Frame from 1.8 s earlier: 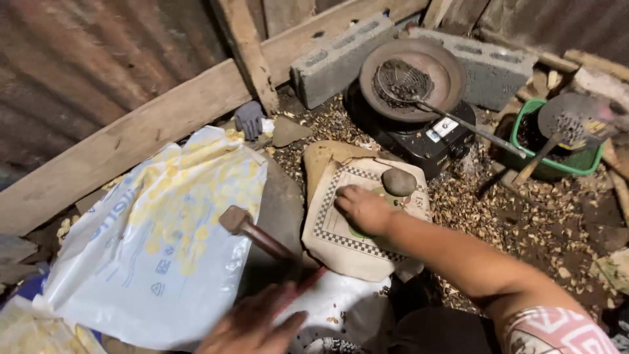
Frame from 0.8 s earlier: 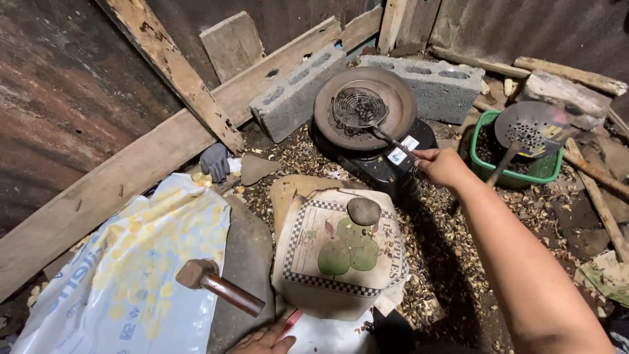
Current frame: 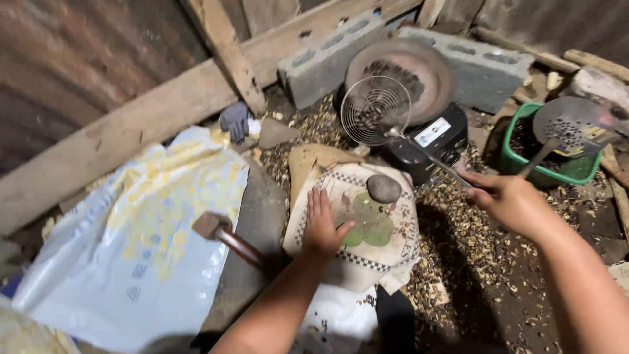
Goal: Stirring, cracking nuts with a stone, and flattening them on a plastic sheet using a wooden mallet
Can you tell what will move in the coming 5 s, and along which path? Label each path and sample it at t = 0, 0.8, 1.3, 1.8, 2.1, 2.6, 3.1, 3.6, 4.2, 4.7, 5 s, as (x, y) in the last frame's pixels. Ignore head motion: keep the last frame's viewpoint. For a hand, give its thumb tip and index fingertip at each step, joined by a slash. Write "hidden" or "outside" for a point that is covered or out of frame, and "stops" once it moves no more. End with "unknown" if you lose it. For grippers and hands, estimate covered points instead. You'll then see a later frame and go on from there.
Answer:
wire spider strainer: (395, 132) outside (567, 207) stops
perforated metal skimmer with wooden handle: (557, 141) (557, 141) (544, 127) (432, 65) (395, 95) (414, 87) (402, 83) (398, 91) (393, 102) stops
round grey stone: (383, 189) (383, 189) (383, 189) (383, 189) (383, 189) (383, 189) (383, 189) (383, 189) (383, 189) (379, 207) (358, 213)
left hand: (352, 222)/(322, 191) (348, 222)/(346, 207) (347, 236)/(338, 211) (347, 240)/(337, 210) (348, 242)/(339, 212) (348, 242)/(337, 212) (348, 242)/(337, 212) (346, 242)/(336, 213) (349, 234)/(338, 208) (345, 226)/(341, 222) (343, 227)/(339, 215)
right hand: (473, 195)/(465, 180) (586, 225)/(605, 218) (514, 168)/(495, 175) (461, 133)/(458, 110) (426, 141)/(422, 137) (452, 140)/(450, 127) (434, 147)/(434, 129) (437, 147)/(434, 129) (402, 162)/(402, 153) (376, 214)/(383, 196) (363, 223)/(362, 201)

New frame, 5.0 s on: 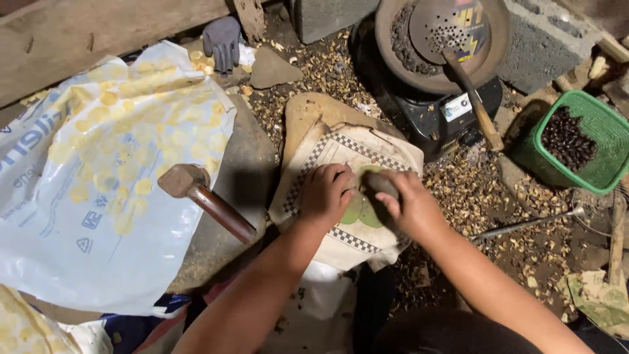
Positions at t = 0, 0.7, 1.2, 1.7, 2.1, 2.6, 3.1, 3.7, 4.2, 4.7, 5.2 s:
round grey stone: (380, 184) (371, 185) (375, 174) (372, 180) (363, 193) (371, 174) (362, 188) (363, 168) (344, 178) (350, 182) (354, 169)
left hand: (352, 192)/(352, 178) (351, 192)/(349, 182) (347, 188)/(346, 179) (348, 187)/(347, 177) (351, 185)/(349, 178) (339, 185)/(347, 175) (345, 184)/(345, 177) (337, 183)/(338, 173) (336, 184)/(335, 167) (335, 187)/(333, 178) (330, 187)/(332, 174)
right hand: (379, 193)/(383, 168) (371, 196)/(374, 174) (374, 183)/(380, 164) (368, 185)/(376, 170) (364, 207)/(360, 187) (370, 183)/(378, 166) (364, 202)/(364, 178) (364, 177)/(371, 158) (349, 190)/(349, 166) (354, 196)/(354, 174) (358, 178)/(365, 155)

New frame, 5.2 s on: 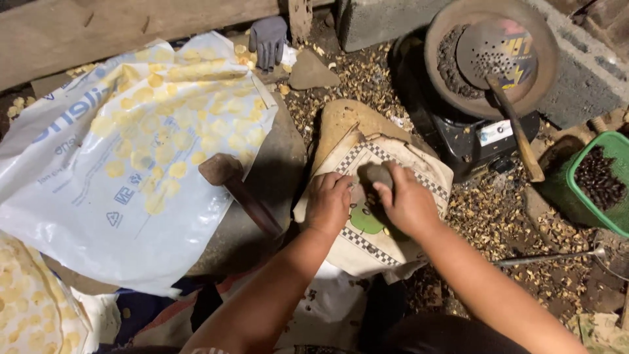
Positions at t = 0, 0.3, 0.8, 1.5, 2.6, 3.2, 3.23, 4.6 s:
round grey stone: (375, 177) (366, 186) (371, 180) (364, 188) (373, 178) (405, 180) (403, 181) (386, 175)
left hand: (350, 192)/(352, 180) (351, 190)/(349, 181) (347, 193)/(353, 181) (350, 191)/(352, 177) (345, 197)/(351, 189) (355, 178)/(358, 167) (363, 178)/(366, 167) (374, 214)/(371, 207)
right hand: (378, 186)/(387, 164) (365, 201)/(370, 181) (373, 192)/(377, 169) (366, 201)/(368, 179) (376, 187)/(383, 172) (404, 193)/(414, 175) (403, 193)/(414, 176) (388, 186)/(396, 170)

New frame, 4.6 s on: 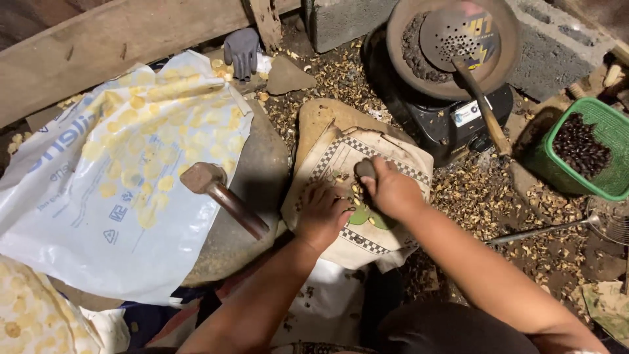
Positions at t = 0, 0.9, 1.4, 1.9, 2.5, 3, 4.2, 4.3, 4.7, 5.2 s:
round grey stone: (366, 171) (374, 172) (380, 167) (385, 161) (402, 168) stops
left hand: (354, 210)/(350, 203) (358, 203)/(353, 190) (353, 191)/(354, 183) (344, 186)/(339, 160) (363, 196)/(366, 194) (372, 198)/(370, 199) (348, 186)/(350, 185) (335, 179)/(337, 177) (342, 189)/(348, 189) (343, 177)/(341, 194)
right hand: (367, 181)/(373, 165) (378, 180)/(380, 163) (381, 172)/(387, 158) (386, 170)/(392, 151) (377, 198)/(379, 195) (380, 214)/(383, 203) (367, 198)/(368, 190) (375, 189)/(374, 185) (371, 188)/(369, 180) (414, 210)/(411, 207)

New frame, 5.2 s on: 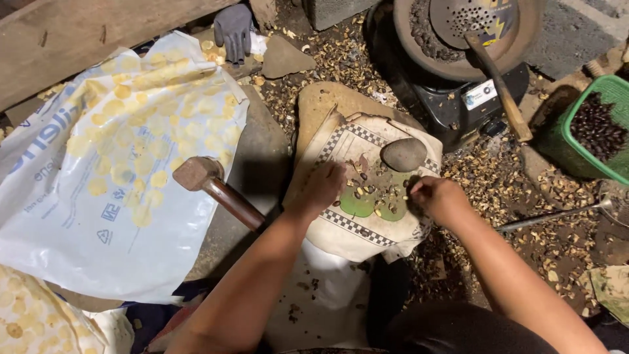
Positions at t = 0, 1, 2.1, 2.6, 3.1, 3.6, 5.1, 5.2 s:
square-headed mallet: (217, 189) (217, 189) (217, 189) (225, 210) (194, 144) (200, 154) (222, 185) (220, 190)
pale blue printed plastic sheet: (124, 167) (124, 167) (124, 167) (99, 182) (108, 182) (92, 186) (98, 186) (97, 190)
handful of pale nut kernels: hidden (339, 209) (82, 218) hidden hidden hidden hidden hidden
left hand: (344, 167)/(342, 185) (345, 183)/(353, 190) (72, 197)/(77, 173) (160, 202)/(160, 203) (184, 169)/(182, 169) (163, 205)/(156, 198) (179, 212)/(167, 206) (176, 210)/(169, 208)
right hand: (419, 201)/(415, 197) (375, 188)/(375, 183) (233, 215)/(229, 201) (210, 212)/(234, 210) (193, 167)/(185, 177) (189, 168)/(217, 152) (210, 199)/(236, 189) (208, 203)/(235, 192)

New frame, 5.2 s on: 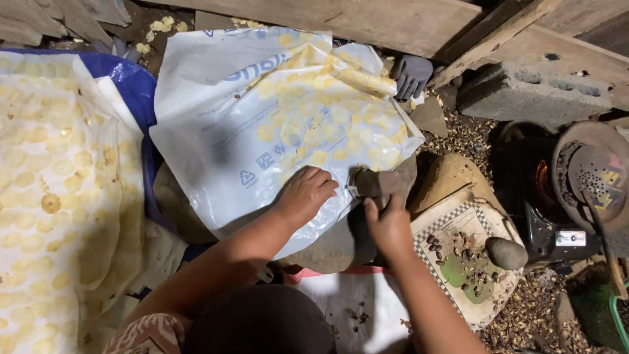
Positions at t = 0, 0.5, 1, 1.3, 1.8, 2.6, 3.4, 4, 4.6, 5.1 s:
square-headed mallet: (379, 197) (390, 186) (368, 191) (385, 179) (407, 169) (349, 177) (347, 175) (393, 175) (340, 180) (321, 198)
pale blue printed plastic sheet: (281, 133) (278, 133) (284, 131) (282, 130) (271, 127) (277, 130) (281, 134) (269, 122) (279, 134) (283, 129)
left hand: (337, 192)/(334, 186) (339, 183)/(338, 180) (322, 181)/(323, 178) (317, 180)/(314, 175) (329, 164)/(324, 163) (305, 179)/(302, 177) (285, 182)/(286, 177) (305, 184)/(294, 181) (279, 181)/(279, 180) (266, 181)/(267, 180)
right hand: (365, 202)/(386, 205) (375, 196)/(391, 196) (358, 198)/(383, 195) (368, 185)/(390, 195) (389, 183)/(386, 175) (340, 187)/(358, 187) (339, 188)/(358, 184) (382, 197)/(368, 207) (326, 192)/(353, 193) (314, 210)/(335, 209)

